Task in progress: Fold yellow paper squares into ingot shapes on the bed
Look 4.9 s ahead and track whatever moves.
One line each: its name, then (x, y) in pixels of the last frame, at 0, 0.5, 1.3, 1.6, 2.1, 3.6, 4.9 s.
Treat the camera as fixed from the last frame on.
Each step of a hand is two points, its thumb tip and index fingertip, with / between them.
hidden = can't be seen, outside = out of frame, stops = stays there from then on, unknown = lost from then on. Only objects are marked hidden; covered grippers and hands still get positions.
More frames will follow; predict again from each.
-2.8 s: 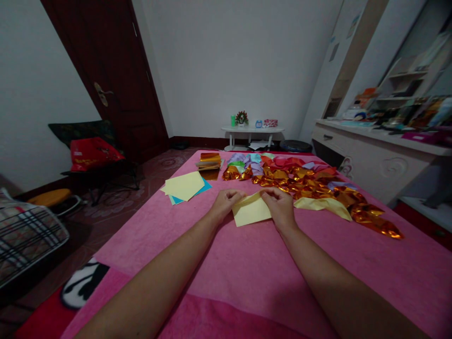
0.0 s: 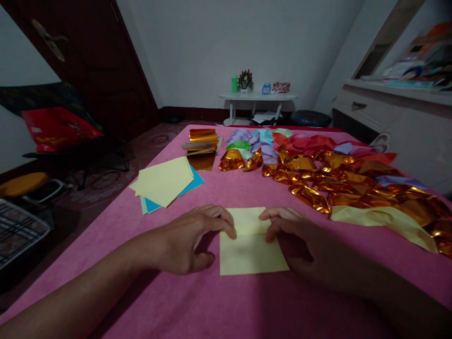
pale yellow folded paper: (251, 243) (249, 234) (247, 226) (244, 226) (247, 222) (267, 201) (262, 197)
left hand: (211, 259)/(239, 242) (236, 276)/(238, 243) (230, 231)/(220, 236) (233, 234)/(229, 224) (236, 239)/(233, 235) (261, 219)/(260, 215) (246, 201)/(252, 204)
right hand: (288, 251)/(271, 243) (271, 237)/(276, 249) (273, 230)/(274, 229) (256, 238)/(263, 218) (256, 238)/(261, 207) (272, 217)/(269, 210) (286, 207)/(277, 205)

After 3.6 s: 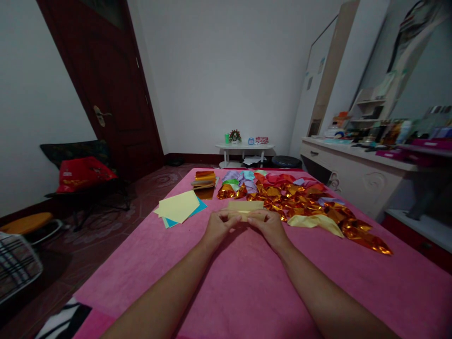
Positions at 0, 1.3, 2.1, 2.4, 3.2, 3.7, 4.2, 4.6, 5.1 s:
left hand: (241, 216)/(242, 219) (233, 208)/(238, 213) (235, 212)/(235, 216) (234, 212)/(234, 218) (232, 211)/(232, 215) (232, 212)/(230, 217) (231, 212)/(229, 218) (231, 212)/(225, 219) (231, 220)/(233, 217)
right hand: (249, 219)/(248, 217) (254, 211)/(251, 212) (253, 214)/(261, 223) (254, 213)/(259, 219) (254, 212)/(258, 216) (254, 212)/(259, 216) (255, 211)/(259, 217) (255, 213)/(258, 217) (255, 216)/(259, 217)

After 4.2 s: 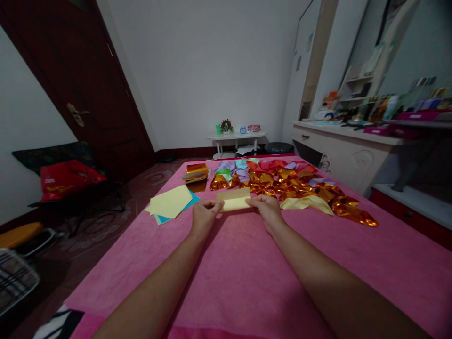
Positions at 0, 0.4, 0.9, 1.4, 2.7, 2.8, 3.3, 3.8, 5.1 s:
left hand: (223, 202)/(222, 208) (223, 202)/(218, 209) (224, 210)/(226, 206) (224, 214)/(228, 211) (230, 202)/(229, 204) (232, 203)/(232, 203) (233, 200)/(232, 200) (234, 199)/(233, 195) (226, 195)/(226, 194)
right hand: (247, 199)/(252, 203) (247, 200)/(251, 204) (248, 204)/(252, 204) (248, 208)/(249, 205) (247, 196)/(256, 193) (246, 197)/(254, 193) (245, 195)/(249, 193) (243, 195)/(246, 208) (236, 204)/(238, 210)

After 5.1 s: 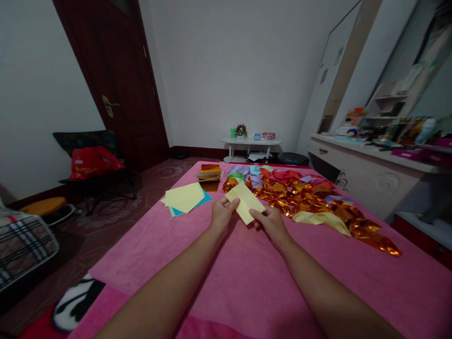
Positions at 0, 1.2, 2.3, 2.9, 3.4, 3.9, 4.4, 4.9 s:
pale yellow folded paper: (246, 202) (250, 204) (250, 197) (250, 189) (244, 200) (237, 206) (242, 222) (242, 222)
left hand: (241, 199)/(240, 198) (237, 197)/(235, 205) (245, 201)/(243, 211) (227, 191)/(234, 199) (250, 205)/(247, 205) (228, 193)/(227, 198) (236, 204)/(237, 199) (235, 233)/(240, 231)
right hand: (250, 209)/(250, 215) (252, 209)/(251, 205) (261, 200)/(263, 216) (258, 200)/(251, 210) (248, 208)/(250, 220) (251, 207)/(246, 220) (245, 215)/(249, 205) (240, 215)/(240, 207)

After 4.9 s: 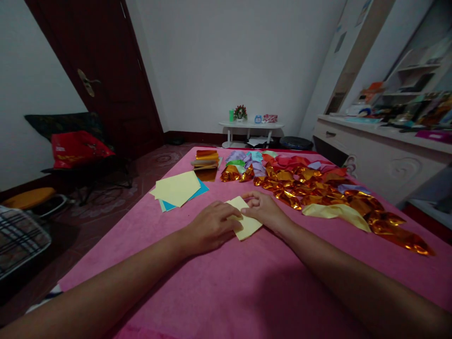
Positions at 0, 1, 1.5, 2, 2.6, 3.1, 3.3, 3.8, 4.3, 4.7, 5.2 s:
left hand: (236, 232)/(242, 229) (241, 226)/(241, 231) (240, 230)/(242, 233) (237, 230)/(234, 233) (237, 229)/(233, 233) (237, 228)/(233, 231) (237, 228)/(233, 231) (238, 227)/(231, 231) (237, 229)/(241, 229) (241, 227)/(244, 226) (234, 232)/(247, 229)
right hand: (241, 210)/(242, 200) (261, 237)/(256, 241) (260, 241)/(257, 249) (260, 239)/(257, 246) (261, 239)/(246, 235) (259, 242)/(248, 241) (259, 242)/(245, 235) (257, 245)/(245, 237) (257, 243)/(249, 242) (271, 231)/(251, 219) (262, 227)/(252, 229)

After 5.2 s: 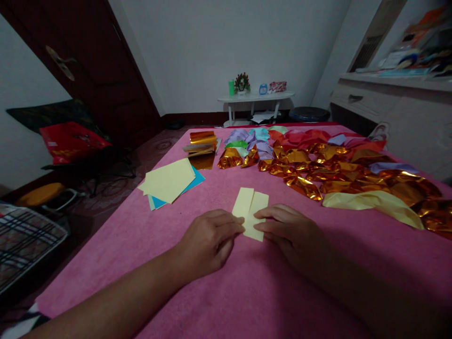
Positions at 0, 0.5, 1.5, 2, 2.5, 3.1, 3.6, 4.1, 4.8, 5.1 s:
pale yellow folded paper: (251, 212) (250, 210) (246, 208) (246, 209) (248, 208) (247, 209) (250, 210) (245, 216) (231, 221) (233, 221)
left hand: (234, 236)/(250, 232) (241, 231)/(248, 226) (241, 236)/(247, 232) (238, 237)/(248, 235) (231, 232)/(245, 233) (237, 240)/(248, 237) (239, 237)/(247, 232) (238, 238)/(242, 238) (250, 257)/(250, 259) (243, 257)/(248, 255)
right hand: (269, 228)/(256, 231) (264, 230)/(255, 234) (257, 218)/(258, 222) (258, 220)/(257, 223) (264, 229)/(264, 234) (266, 228)/(266, 232) (268, 233)/(264, 242) (274, 234)/(268, 239) (269, 246)/(257, 240) (265, 248)/(260, 248)

